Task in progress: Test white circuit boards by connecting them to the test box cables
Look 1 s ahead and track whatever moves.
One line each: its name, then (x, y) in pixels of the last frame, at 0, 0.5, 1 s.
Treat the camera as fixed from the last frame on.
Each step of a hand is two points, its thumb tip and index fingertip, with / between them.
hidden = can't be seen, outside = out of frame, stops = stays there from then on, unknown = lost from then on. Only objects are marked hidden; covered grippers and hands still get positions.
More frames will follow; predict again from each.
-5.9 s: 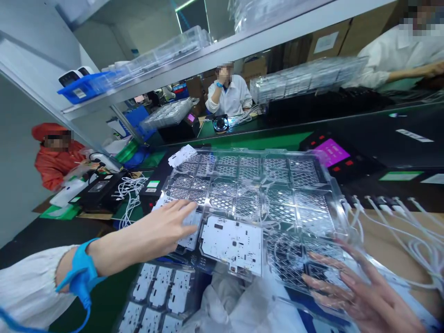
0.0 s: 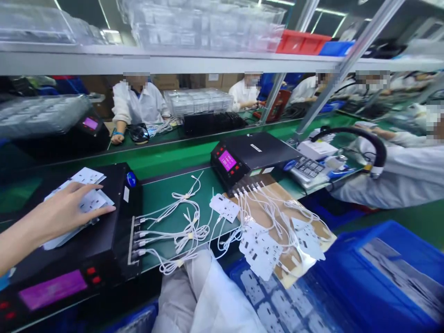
white circuit board: (78, 215) (85, 209) (79, 215)
left hand: (109, 203)/(99, 187) (104, 203)/(94, 187) (94, 233)/(84, 217)

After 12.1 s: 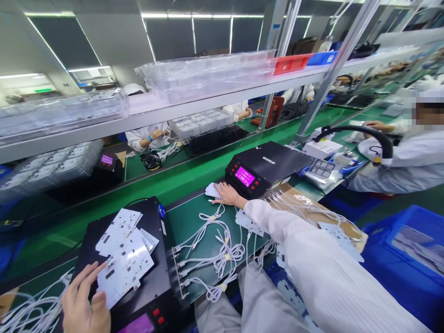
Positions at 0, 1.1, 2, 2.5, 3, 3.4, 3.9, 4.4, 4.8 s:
white circuit board: (126, 267) (127, 270) (136, 278) stops
white circuit board: (248, 223) hidden (245, 217) (240, 216) (238, 217) (237, 217) (235, 215) (231, 208) (218, 201)
left hand: (102, 286)/(106, 266) (123, 264)/(111, 253) (210, 260)/(207, 252) (259, 237)/(250, 231) (247, 227)/(234, 219) (243, 222)/(236, 217) (241, 214)/(237, 215) (233, 208)/(229, 207) (219, 204)/(216, 200)
right hand: (212, 201)/(214, 184) (111, 252)/(98, 233) (256, 217)/(256, 215) (254, 217)/(253, 215) (249, 215)/(249, 216) (248, 212)/(248, 215) (248, 211)/(245, 219) (242, 221)/(239, 221) (230, 215)/(232, 207)

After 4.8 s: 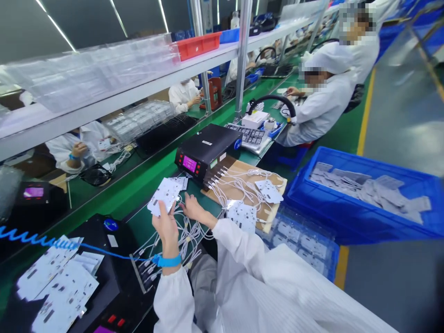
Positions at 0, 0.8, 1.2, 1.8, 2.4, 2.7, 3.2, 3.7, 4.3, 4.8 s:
white circuit board: (165, 196) (218, 187) (219, 186) (226, 188) (227, 186) (225, 187) (221, 193) (227, 193) (237, 205) (234, 206)
white circuit board: (236, 209) (236, 209) (236, 202) (234, 192) hidden hidden hidden hidden hidden hidden
left hand: (160, 200)/(159, 197) (219, 189)/(215, 185) (221, 187)/(218, 183) (234, 193)/(227, 182) (229, 189)/(226, 183) (227, 191)/(222, 186) (223, 197)/(218, 192) (229, 196)/(225, 192) (238, 205)/(237, 203) (236, 206)/(227, 202)
right hand: (181, 204)/(183, 197) (230, 205)/(231, 203) (235, 187)/(239, 193) (232, 180)/(234, 187) (242, 190)/(247, 194) (239, 195)/(237, 196) (236, 214)/(239, 207) (240, 212)/(242, 212) (242, 202)/(243, 202) (247, 209)/(252, 210)

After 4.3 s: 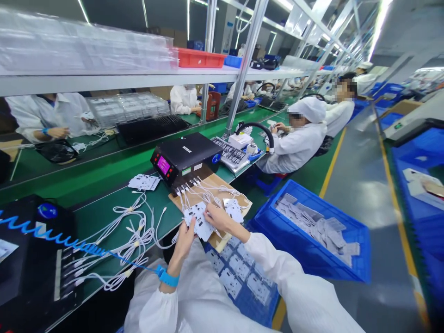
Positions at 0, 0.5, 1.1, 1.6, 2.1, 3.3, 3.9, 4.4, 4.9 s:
white circuit board: (196, 216) (193, 217) (184, 210) (187, 205) (206, 204) (203, 208) (214, 247) (245, 319) (250, 313)
white circuit board: (234, 210) (234, 210) (234, 210) (232, 211) (219, 210) hidden hidden hidden hidden
left hand: (196, 216)/(198, 214) (194, 217)/(189, 211) (188, 214)/(180, 207) (188, 209)/(182, 202) (205, 205)/(203, 201) (206, 211)/(199, 204) (213, 252)/(204, 236) (216, 304)/(213, 278) (204, 274)/(200, 259)
right hand: (204, 214)/(205, 215) (206, 222)/(211, 225) (202, 220)/(199, 215) (221, 212)/(221, 204) (217, 197)/(218, 201) (219, 217)/(219, 217) (241, 237)/(231, 229) (251, 324)/(252, 316) (255, 315)/(254, 315)

